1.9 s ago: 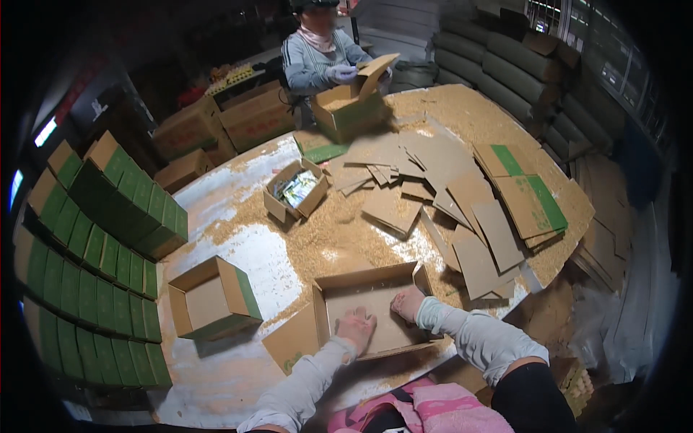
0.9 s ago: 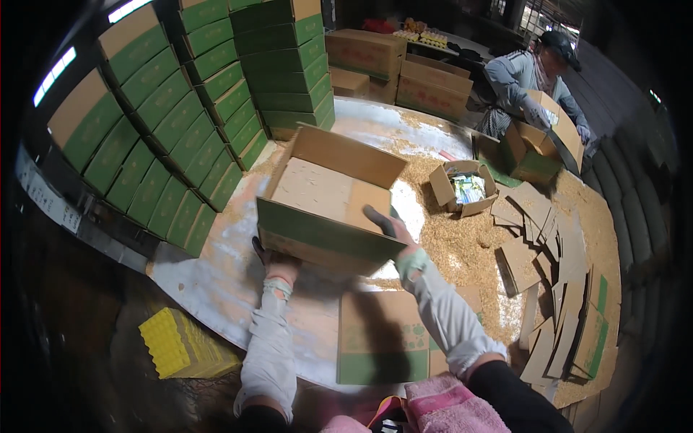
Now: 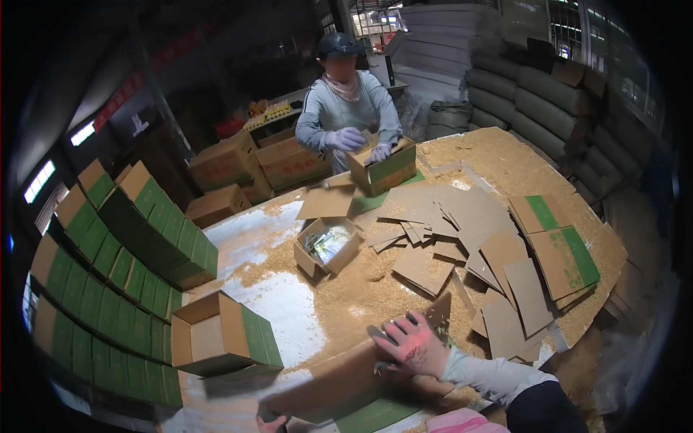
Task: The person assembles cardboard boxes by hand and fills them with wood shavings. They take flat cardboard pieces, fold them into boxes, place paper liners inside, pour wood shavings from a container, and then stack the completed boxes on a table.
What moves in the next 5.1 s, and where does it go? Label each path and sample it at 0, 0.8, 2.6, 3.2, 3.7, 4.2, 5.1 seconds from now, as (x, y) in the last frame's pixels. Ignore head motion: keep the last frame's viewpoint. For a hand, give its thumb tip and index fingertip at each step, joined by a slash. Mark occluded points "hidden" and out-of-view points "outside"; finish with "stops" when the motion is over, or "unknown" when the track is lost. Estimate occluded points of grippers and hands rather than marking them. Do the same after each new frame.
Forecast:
green and brown cardboard box: (352, 373) (379, 375) (377, 390) (378, 394) (402, 395) (437, 363) (441, 366)
white foam tray of wood shavings: hidden hidden hidden (501, 311) (406, 317) (437, 362) (439, 373)
left hand: (292, 416)/(288, 400) (359, 371)/(375, 350) (307, 386)/(295, 376) (320, 392)/(308, 380) (358, 358)/(350, 347) (374, 356)/(368, 344) (322, 239)/(313, 232)
right hand: (386, 366)/(382, 339) (414, 395)/(408, 392) (519, 270)/(512, 271) (495, 292)/(507, 295) (457, 344)/(456, 322) (477, 353)/(485, 337) (540, 296)/(539, 292)

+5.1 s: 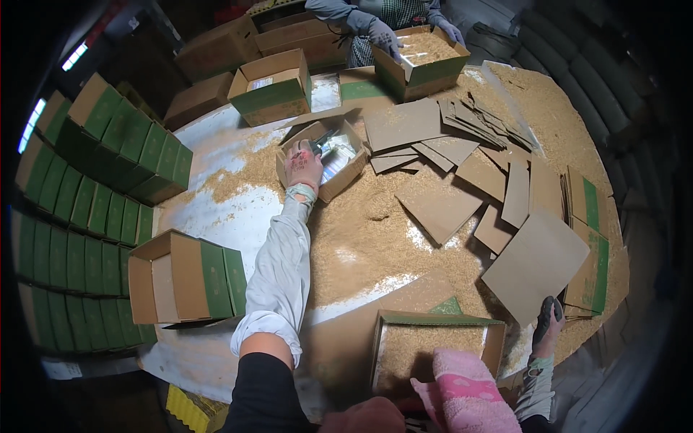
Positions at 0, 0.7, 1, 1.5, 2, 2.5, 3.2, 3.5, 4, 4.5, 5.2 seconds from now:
green and brown cardboard box: (435, 352) (435, 352) (435, 352) (431, 358) (423, 342) (164, 267) (156, 272) stops
green and brown cardboard box: (363, 330) (363, 330) (363, 330) (363, 330) (363, 330) (363, 330) (397, 304) (374, 287) (403, 316) (413, 313) (410, 325)
plain cardboard liner sheet: (535, 265) (534, 375) (456, 389) (430, 372) (293, 352) (127, 270) (136, 287) stops
small colorful printed packet: (319, 149) (463, 398) (463, 398) hidden hidden hidden hidden hidden hidden hidden hidden
small colorful printed packet: hidden (433, 368) (438, 401) hidden hidden hidden hidden hidden hidden hidden hidden
small colorful printed packet: hidden hidden hidden (351, 243) (382, 270) stops
left hand: (317, 152)/(307, 141) (411, 338)/(407, 321) (381, 343)/(376, 321) (366, 277)/(350, 260) (392, 354)/(378, 332) (172, 293)/(151, 286) (341, 352)/(326, 345) (322, 361)/(309, 344) (377, 384)/(384, 359) (423, 334)/(453, 319) (385, 367)/(361, 319)
right hand: (553, 307)/(552, 299) (534, 396)/(548, 393) (507, 397)/(510, 397) (439, 388)/(442, 385) (453, 346)/(467, 317) (225, 269)/(220, 258) (422, 335)/(436, 321) (438, 333)/(460, 302) (446, 375)/(447, 365) (465, 375)/(450, 362) (483, 332)/(482, 308)

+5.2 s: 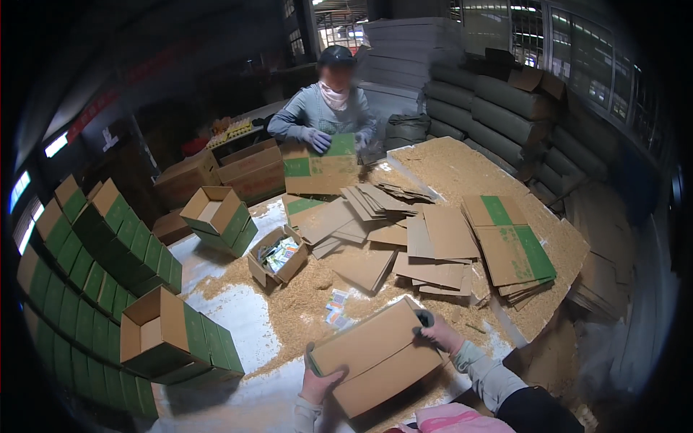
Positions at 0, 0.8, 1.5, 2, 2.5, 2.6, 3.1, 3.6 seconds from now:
green and brown cardboard box: (374, 357) (387, 354) (395, 389) (415, 343) (421, 341) stops
white foam tray of wood shavings: (536, 303) (521, 315) (410, 324) (416, 345) stops
plain cardboard liner sheet: hidden hidden hidden (411, 228) (412, 227) (413, 225) (428, 240) (420, 325)
small colorful printed packet: (336, 318) (336, 318) (336, 318) (336, 318) (336, 323) (334, 318) (425, 336) hidden
left hand: (351, 378)/(325, 351) (309, 364)/(300, 357) (345, 342)/(336, 329) (369, 340)/(362, 328) (340, 332)/(324, 319) (336, 330)/(326, 320) (387, 345)/(383, 324) (365, 333)/(360, 324)
right hand: (419, 327)/(414, 314) (537, 327)/(543, 326) (463, 347)/(462, 328) (456, 332)/(460, 313) (414, 254)/(416, 232) (418, 258)/(418, 243) (472, 264)/(468, 249) (446, 353)/(442, 342)

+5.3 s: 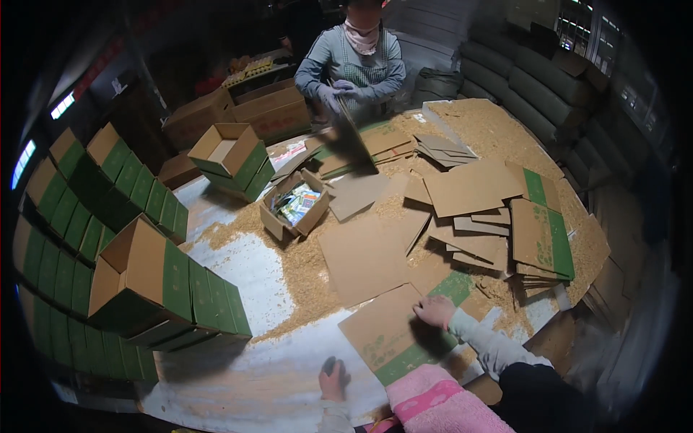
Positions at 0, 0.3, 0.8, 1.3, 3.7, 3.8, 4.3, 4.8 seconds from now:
green and brown cardboard box: (406, 325) (379, 329) (365, 308) (401, 315) (388, 341) (385, 344) (377, 356) (382, 357)
left hand: (336, 361)/(335, 359) (354, 345)/(348, 341) (310, 325)/(316, 310) (368, 348)/(367, 331) (343, 357)/(339, 346) (359, 337)/(350, 324) (364, 342)/(356, 327) (367, 343)/(360, 327)
right hand: (413, 311)/(419, 308) (437, 330)/(441, 323) (413, 293)/(405, 283) (462, 314)/(456, 311) (457, 324)/(462, 321) (499, 305)/(490, 309) (539, 274)/(537, 275) (520, 250)/(529, 257)

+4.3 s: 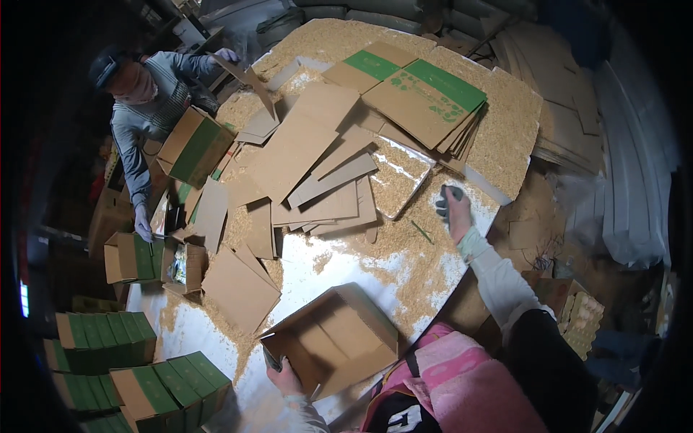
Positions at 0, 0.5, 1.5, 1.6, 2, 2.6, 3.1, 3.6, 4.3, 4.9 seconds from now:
green and brown cardboard box: (330, 341) (334, 342) (379, 280) (381, 278) (337, 322) (356, 281) (371, 273) (371, 273) (371, 273) (358, 286)
white foam tray of wood shavings: (395, 175) (392, 171) (370, 302) (371, 299) (330, 302) (330, 302) (330, 302) (330, 302) (330, 302) hidden
plain cardboard liner sheet: (240, 290) (240, 290) (240, 290) (240, 290) (240, 290) (240, 290) (243, 293) (237, 305) (208, 312) (344, 298)
small colorful printed packet: hidden hidden hidden hidden hidden hidden hidden (181, 261) (333, 294) hidden
left hand: (285, 357)/(273, 346) (288, 357)/(275, 345) (312, 309)/(303, 293) (314, 311)/(304, 294) (281, 348)/(271, 336) (288, 309)/(276, 296) (253, 306)/(231, 322) (246, 343)/(246, 339) (236, 386)/(221, 377) (312, 329)/(314, 308)
right hand: (446, 183)/(447, 183) (410, 165)/(431, 163) (412, 272)/(412, 250) (409, 276)/(413, 252) (399, 238)/(401, 208) (345, 280)/(328, 260) (296, 219)/(282, 203) (189, 248)/(186, 251) (353, 279)/(330, 266) (411, 253)/(402, 240)

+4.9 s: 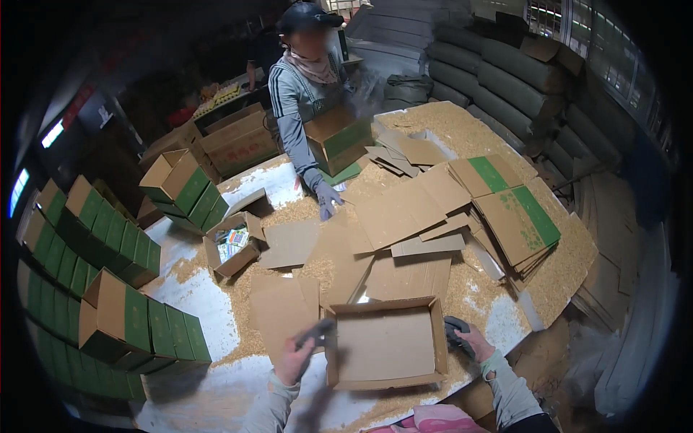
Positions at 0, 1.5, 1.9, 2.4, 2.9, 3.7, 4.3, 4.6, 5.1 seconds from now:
green and brown cardboard box: (386, 344) hidden (89, 312) stops
stack of flattened green and brown boxes: (507, 211) (499, 205) (496, 211) (516, 205) (348, 353) (396, 336) stops
green and brown cardboard box: hidden hidden hidden hidden hidden (339, 365) (350, 371) (378, 336) (365, 314)
left hand: (342, 360)/(351, 343) (246, 322)/(244, 308) (484, 221)/(485, 221) (493, 253)/(490, 241) (388, 406)/(379, 396) (270, 401)/(259, 386) (286, 358)/(283, 342) (356, 330)/(379, 306) (328, 267)/(328, 244)
right hand: (449, 333)/(444, 321) (495, 263)/(518, 260) (536, 248)/(525, 246) (542, 290)/(537, 279) (455, 354)/(446, 347) (361, 357)/(356, 325) (416, 382)/(401, 376) (401, 355)/(398, 351) (404, 330)/(440, 284)

